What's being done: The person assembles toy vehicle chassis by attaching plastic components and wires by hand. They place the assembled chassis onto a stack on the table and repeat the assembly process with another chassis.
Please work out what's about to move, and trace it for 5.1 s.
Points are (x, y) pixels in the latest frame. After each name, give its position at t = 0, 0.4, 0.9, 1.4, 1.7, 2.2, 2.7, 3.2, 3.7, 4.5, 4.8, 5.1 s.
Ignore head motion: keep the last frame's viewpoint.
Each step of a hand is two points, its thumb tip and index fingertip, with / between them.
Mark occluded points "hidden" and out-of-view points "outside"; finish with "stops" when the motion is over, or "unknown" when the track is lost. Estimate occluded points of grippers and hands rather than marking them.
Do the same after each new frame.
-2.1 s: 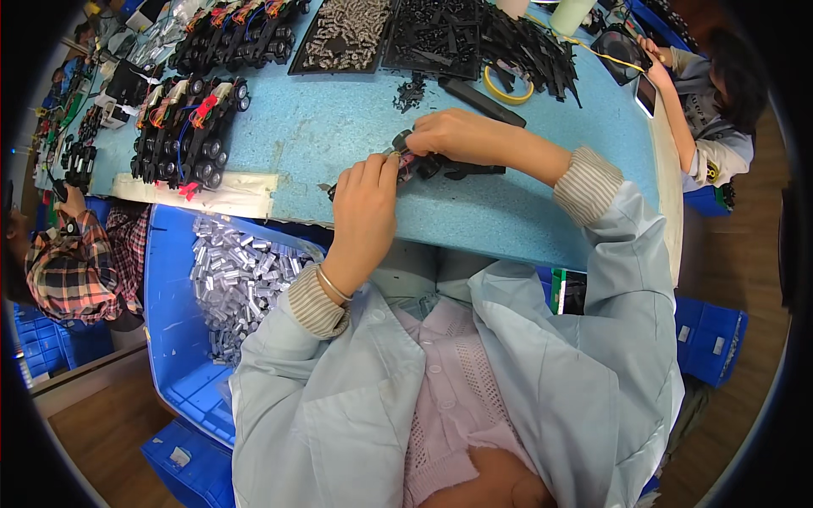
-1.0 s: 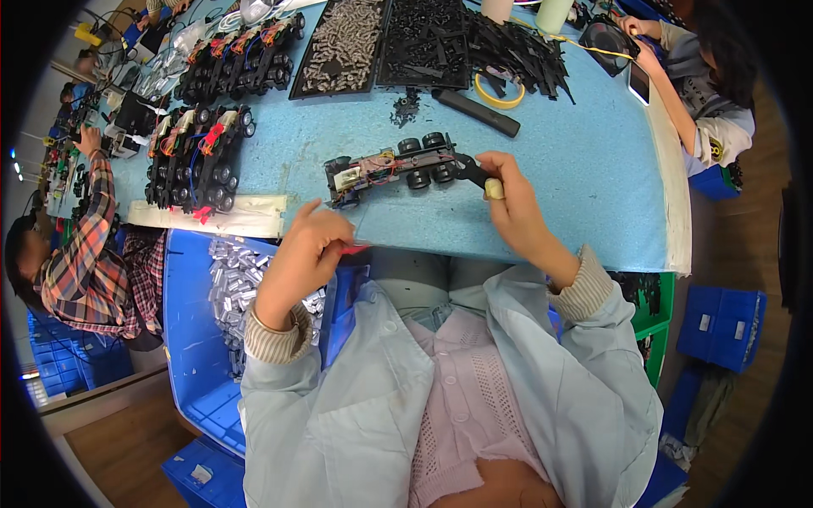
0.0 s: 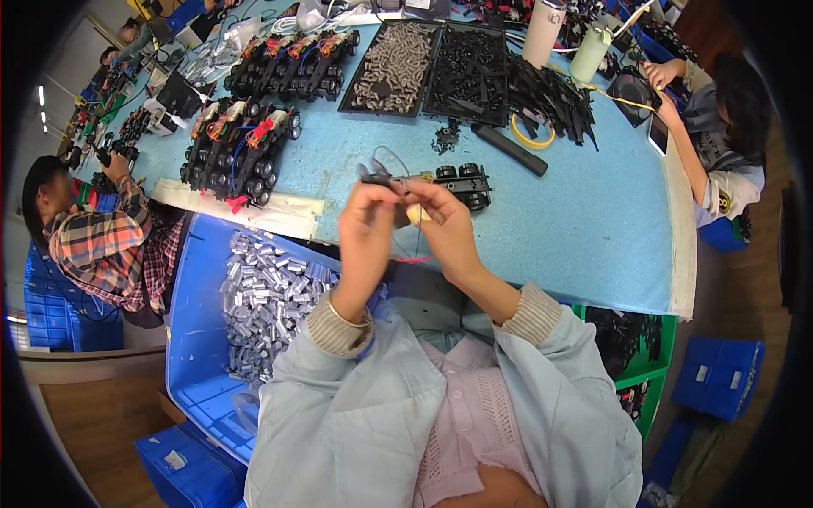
long black plastic cover plate: (391, 185) (397, 151) (432, 117) (424, 124) (426, 139) (435, 149) (458, 135) (460, 145) (466, 140) (474, 144) stops
left hand: (392, 208)/(394, 203) (370, 150)/(379, 138) (407, 106)/(401, 106) (412, 136)/(416, 140) (385, 139)/(386, 142) (419, 150)/(422, 149) (449, 138)/(448, 148) (453, 150)/(447, 160) (460, 150)/(453, 156) stops
right hand: (410, 220)/(409, 187) (427, 156)/(412, 129) (445, 118)/(437, 119) (430, 134)/(423, 134) (442, 139)/(441, 135) (445, 130)/(432, 109) (459, 130)/(452, 117) (462, 142)/(454, 133) (473, 140)/(464, 128) (483, 154)/(470, 134) (485, 157)/(470, 138) (478, 152)/(470, 139)

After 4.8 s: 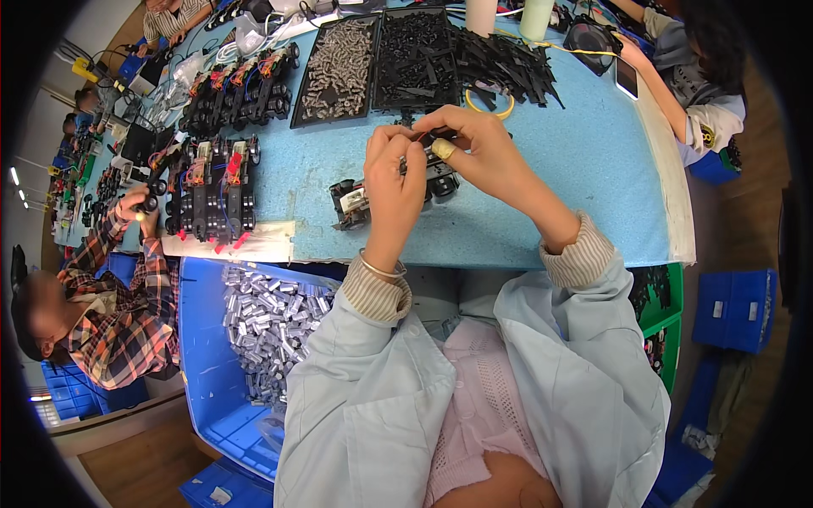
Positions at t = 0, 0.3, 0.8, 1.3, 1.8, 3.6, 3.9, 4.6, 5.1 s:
black toy truck chassis with wires: (429, 184) (429, 184) (429, 184) (429, 184) (429, 184) (389, 202) (383, 196) (374, 194) (384, 187)
long black plastic cover plate: (424, 136) (425, 135) (421, 151) (423, 163) (437, 160) (420, 227) stops
left hand: (417, 146)/(414, 154) (415, 144)/(412, 152) (391, 167)/(390, 184) (396, 162)/(403, 174) (412, 167)/(412, 163) (407, 227)/(409, 223) (409, 229)/(409, 225) (409, 231)/(410, 227) (419, 219)/(420, 217)
right hand: (437, 147)/(418, 130) (429, 143)/(418, 131) (441, 133)/(433, 130) (446, 160)/(437, 142) (455, 177)/(467, 166) (438, 183)/(452, 188) (438, 190)/(457, 194) (452, 191)/(460, 177) (425, 92)/(424, 87)

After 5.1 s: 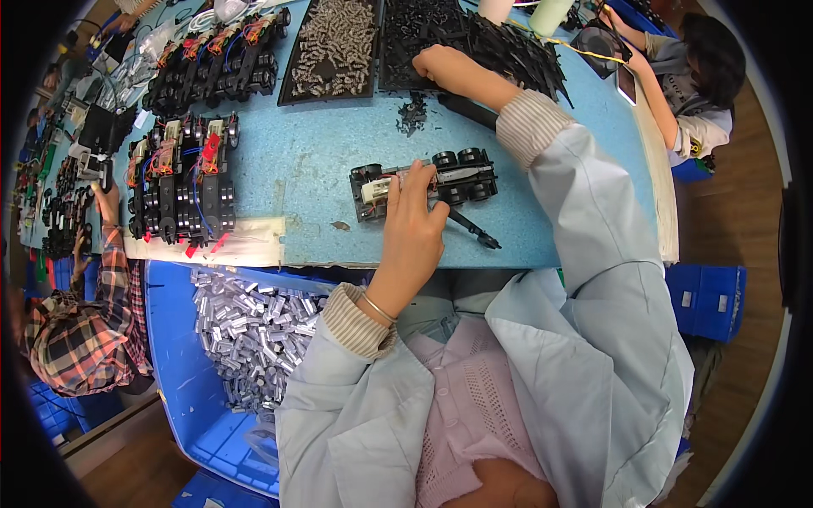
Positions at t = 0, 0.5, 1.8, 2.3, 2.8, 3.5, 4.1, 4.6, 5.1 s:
black toy truck chassis with wires: (426, 184) (421, 186) (433, 180) (432, 198) (438, 216) (440, 219) (354, 215) (251, 159) (252, 175)
long black plastic cover plate: (467, 225) (467, 225) (455, 174) (460, 192) (466, 209) (470, 210) (386, 224) (314, 214) (250, 205)
thin wire with red tag: (404, 277) (404, 277) (404, 277) (404, 277) hidden hidden (374, 278) (301, 262) (237, 245)
left hand: (430, 216)/(433, 214) (426, 218)/(429, 214) (418, 178)/(412, 185) (429, 222)/(439, 199) (429, 244)/(441, 217) (428, 243)/(443, 213) (347, 233)/(367, 210) (287, 197)/(299, 184) (387, 112)/(393, 92)
right hand: (429, 74)/(429, 69) (458, 167)/(459, 158) (470, 184)/(452, 168) (475, 200)/(460, 192) (478, 207)/(485, 197) (508, 200)/(506, 185) (508, 200)/(507, 186) (501, 179)/(496, 160) (412, 83)/(390, 76)

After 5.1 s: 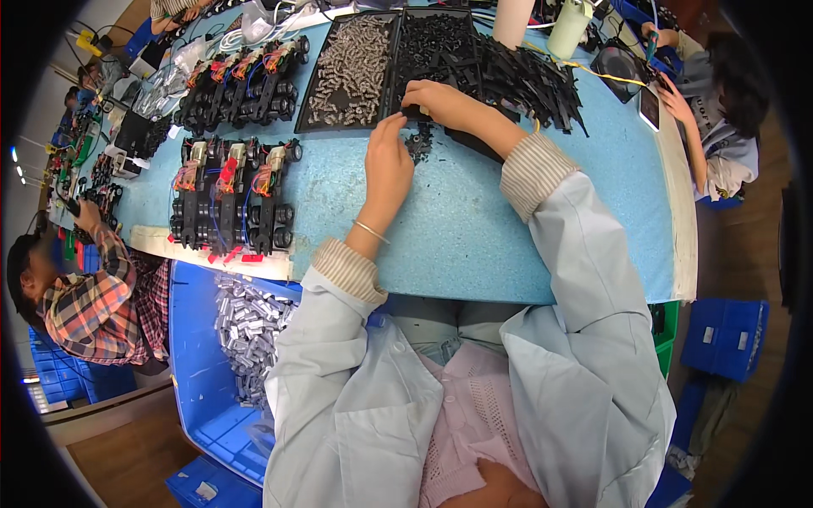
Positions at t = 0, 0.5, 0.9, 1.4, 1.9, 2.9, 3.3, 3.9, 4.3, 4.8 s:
black toy truck chassis with wires: hidden hidden hidden hidden (620, 169) (620, 169) (620, 169) (591, 191) (477, 219) (458, 221)
long black plastic cover plate: hidden hidden hidden hidden hidden hidden hidden (632, 188) (526, 245) (526, 245)
left hand: (397, 142)/(404, 122) (395, 139)/(402, 121) (391, 138)/(398, 122) (396, 141)/(407, 122) (415, 149)/(424, 127) (416, 148)/(427, 127) (419, 149)/(427, 127) (419, 151)/(426, 126) (462, 236)/(480, 203) (441, 241)/(462, 212)
right hand: (427, 110)/(405, 104) (421, 108)/(408, 103) (422, 106)/(417, 100) (417, 138)/(417, 130) (443, 105)/(436, 99) (433, 108)/(420, 104) (507, 113)/(496, 87) (565, 224)/(594, 192) (508, 169)/(501, 153) (464, 108)/(453, 100)

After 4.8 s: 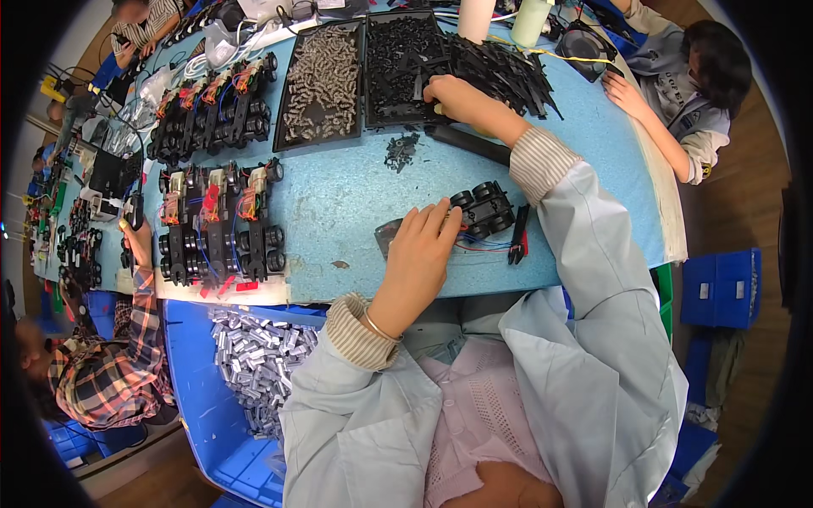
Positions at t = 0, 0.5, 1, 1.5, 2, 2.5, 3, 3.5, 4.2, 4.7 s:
black toy truck chassis with wires: (455, 218) (457, 218) (450, 221) (448, 221) (449, 223) (436, 226) (436, 226) (436, 226) (438, 224) (469, 240)
long black plastic cover plate: (518, 235) (518, 235) (518, 235) (518, 235) (491, 271) (486, 281) (473, 303) (462, 300) (439, 312) hidden
left hand: (438, 241)/(457, 209) (438, 239)/(457, 207) (430, 238)/(453, 205) (437, 242)/(459, 213) (454, 252)/(463, 240) (448, 263)/(450, 252) (458, 273)/(464, 262) (442, 276)/(446, 268) (425, 290)/(426, 276) (435, 177)/(439, 181)
right hand: (440, 107)/(428, 100) (436, 104)/(429, 95) (417, 131)/(411, 126) (442, 91)/(427, 84) (427, 86)/(406, 80) (383, 94)/(368, 94) (335, 98)/(338, 96) (346, 90)/(346, 86) (477, 216)/(464, 216) (505, 216)/(492, 202)

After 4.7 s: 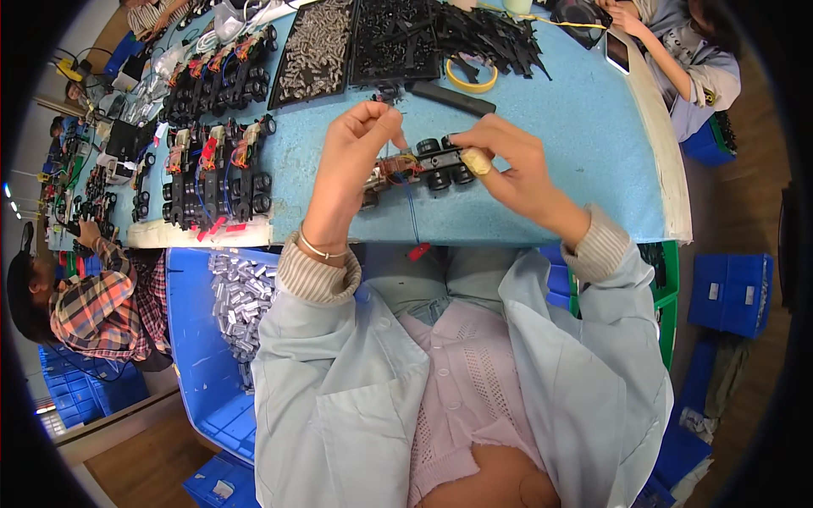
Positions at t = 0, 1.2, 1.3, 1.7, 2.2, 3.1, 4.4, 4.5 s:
long black plastic cover plate: hidden (407, 117) (409, 131) (432, 115) (435, 124) (449, 119) (447, 138) (447, 138)
left hand: (393, 117)/(398, 122) (385, 119)/(389, 124) (395, 123)/(398, 128) (421, 125)/(418, 129) (425, 127)/(417, 137) (436, 133)/(430, 142) (420, 140)/(421, 129) (420, 141)/(421, 130)
right hand: (465, 156)/(450, 141) (418, 106)/(411, 84) (422, 105)/(408, 82) (433, 116)/(420, 106) (436, 120)/(427, 109) (460, 127)/(444, 104) (470, 153)/(467, 135) (469, 153)/(467, 134)

